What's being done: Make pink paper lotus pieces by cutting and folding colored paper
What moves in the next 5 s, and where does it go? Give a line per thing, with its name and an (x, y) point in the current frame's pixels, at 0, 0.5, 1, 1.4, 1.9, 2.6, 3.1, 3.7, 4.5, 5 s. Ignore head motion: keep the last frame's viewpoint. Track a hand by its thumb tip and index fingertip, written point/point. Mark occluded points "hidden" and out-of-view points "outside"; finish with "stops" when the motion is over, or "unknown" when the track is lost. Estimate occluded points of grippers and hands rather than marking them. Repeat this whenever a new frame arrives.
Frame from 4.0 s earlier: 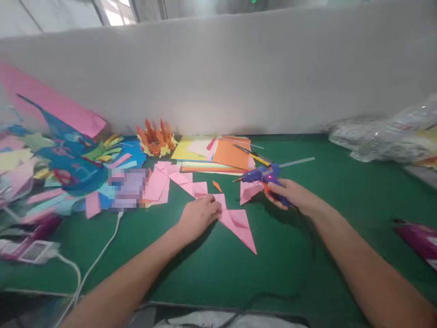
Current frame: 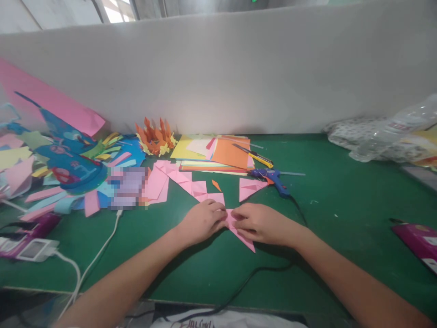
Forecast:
chain of folded pink paper triangles: (199, 190) (199, 190) (197, 189) (191, 186) (190, 187) (189, 187) (189, 184) (190, 180) (193, 185) (189, 179)
folded pink paper triangle: (249, 188) (249, 188) (247, 191) (247, 194) (243, 195) (246, 194) (248, 189) (250, 191) (250, 206) (245, 204)
left hand: (228, 223)/(227, 220) (229, 219)/(227, 223) (225, 219)/(222, 219) (216, 214)/(219, 211) (216, 213)/(220, 212) (215, 212)/(222, 205) (216, 210)/(217, 212) (216, 204)/(220, 195) (216, 208)/(221, 204) (215, 209)/(215, 187)

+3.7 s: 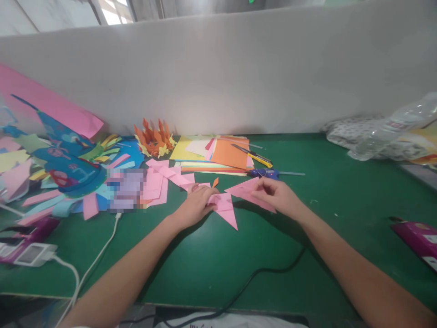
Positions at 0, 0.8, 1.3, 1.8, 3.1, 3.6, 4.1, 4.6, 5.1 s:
folded pink paper triangle: (250, 191) (249, 207) (245, 205) hidden hidden hidden hidden hidden hidden
left hand: (215, 205)/(219, 196) (216, 209)/(220, 205) (215, 210)/(214, 188) (200, 198)/(208, 195) (191, 200)/(198, 198) (191, 198)/(197, 200) (203, 202)/(197, 199) (203, 201)/(198, 196) (204, 201)/(200, 194)
right hand: (251, 193)/(256, 193) (248, 206)/(242, 196) (246, 202)/(240, 194) (216, 200)/(212, 195) (214, 197)/(215, 200) (212, 198)/(214, 201) (211, 199)/(214, 203) (212, 201)/(214, 204) (216, 200)/(210, 203)

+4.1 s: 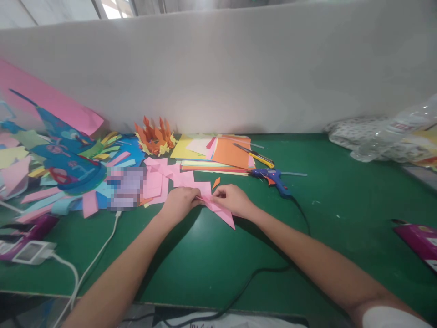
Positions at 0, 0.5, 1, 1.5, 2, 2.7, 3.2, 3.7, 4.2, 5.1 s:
folded pink paper triangle: hidden hidden hidden hidden hidden (252, 216) (239, 211) (245, 221) (245, 225) (245, 225)
left hand: (204, 202)/(198, 199) (204, 200)/(199, 196) (205, 201)/(202, 193) (205, 201)/(205, 195) (208, 202)/(207, 202) (209, 202)/(209, 207) (209, 202)/(210, 203) (221, 218)/(211, 205) (223, 213)/(210, 204) (230, 216)/(214, 204)
right hand: (213, 199)/(215, 203) (213, 201)/(215, 203) (217, 199)/(211, 203) (220, 201)/(216, 201) (220, 199)/(215, 202) (227, 196)/(224, 196) (242, 212)/(237, 204) (240, 211)/(237, 210) (239, 215)/(237, 215) (239, 215)/(238, 215)

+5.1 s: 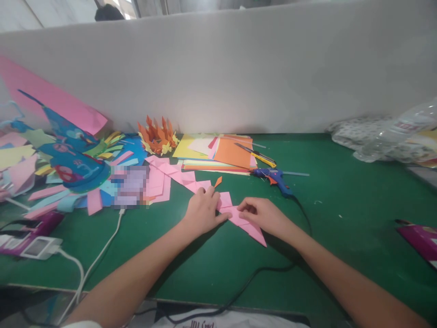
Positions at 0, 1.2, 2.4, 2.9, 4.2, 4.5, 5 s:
blue hot glue gun: (275, 176) (275, 176) (275, 177) (285, 170) (255, 198) stops
left hand: (232, 215)/(215, 203) (231, 213)/(219, 206) (221, 204)/(225, 203) (224, 206)/(226, 205) (222, 207)/(221, 207) (222, 207)/(221, 207) (223, 208)/(224, 205)
right hand: (241, 214)/(240, 214) (240, 215)/(240, 216) (277, 185)/(284, 184) (283, 185)/(281, 181) (251, 205)/(255, 207) (250, 206)/(257, 208) (257, 206)/(266, 214)

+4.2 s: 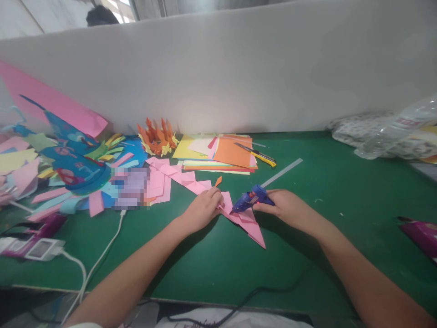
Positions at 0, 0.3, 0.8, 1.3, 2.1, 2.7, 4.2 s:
blue hot glue gun: (254, 197) (253, 198) (256, 199) (266, 179) (261, 197) (277, 174) (270, 182)
left hand: (222, 206)/(221, 207) (222, 207)/(221, 207) (223, 208)/(224, 204) (222, 207)/(225, 204) (223, 208)/(225, 205) (223, 209)/(225, 205) (230, 215)/(231, 214)
right hand: (251, 205)/(255, 206) (250, 205)/(257, 207) (256, 205)/(266, 213) (269, 182)/(269, 192) (264, 206)/(259, 197) (273, 180)/(280, 189) (240, 221)/(241, 226)

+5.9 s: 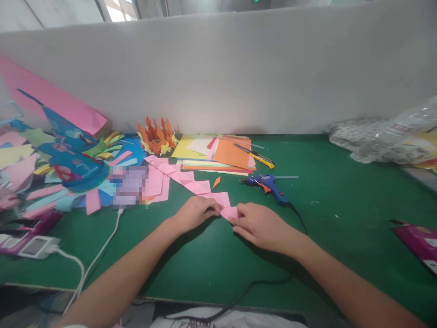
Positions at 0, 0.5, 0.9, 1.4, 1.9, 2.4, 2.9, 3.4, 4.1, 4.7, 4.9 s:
chain of folded pink paper triangles: (201, 188) (201, 187) (202, 188) (203, 189) (200, 188) (201, 184) (199, 181) (189, 195) (210, 234) (220, 229) (219, 238)
folded pink paper triangle: (233, 214) (233, 214) (231, 213) (230, 214) (244, 228) (244, 230) (245, 222) (232, 204) (260, 182) (273, 167) (236, 164)
left hand: (219, 213)/(219, 215) (219, 211)/(221, 215) (218, 207)/(221, 211) (190, 186)/(193, 187) (175, 180)/(168, 176) (182, 174)/(168, 171) (177, 174)/(168, 172) (159, 175)/(163, 166) (190, 212)/(200, 208) (196, 208)/(196, 216) (200, 210)/(199, 216)
right hand: (235, 228)/(235, 226) (234, 224)/(234, 226) (234, 223)/(229, 220) (234, 222)/(231, 223) (234, 214)/(235, 220) (233, 218)/(237, 220) (234, 216)/(231, 197) (248, 203)/(238, 205) (259, 198)/(249, 200) (272, 187)/(282, 176) (260, 185)/(257, 170)

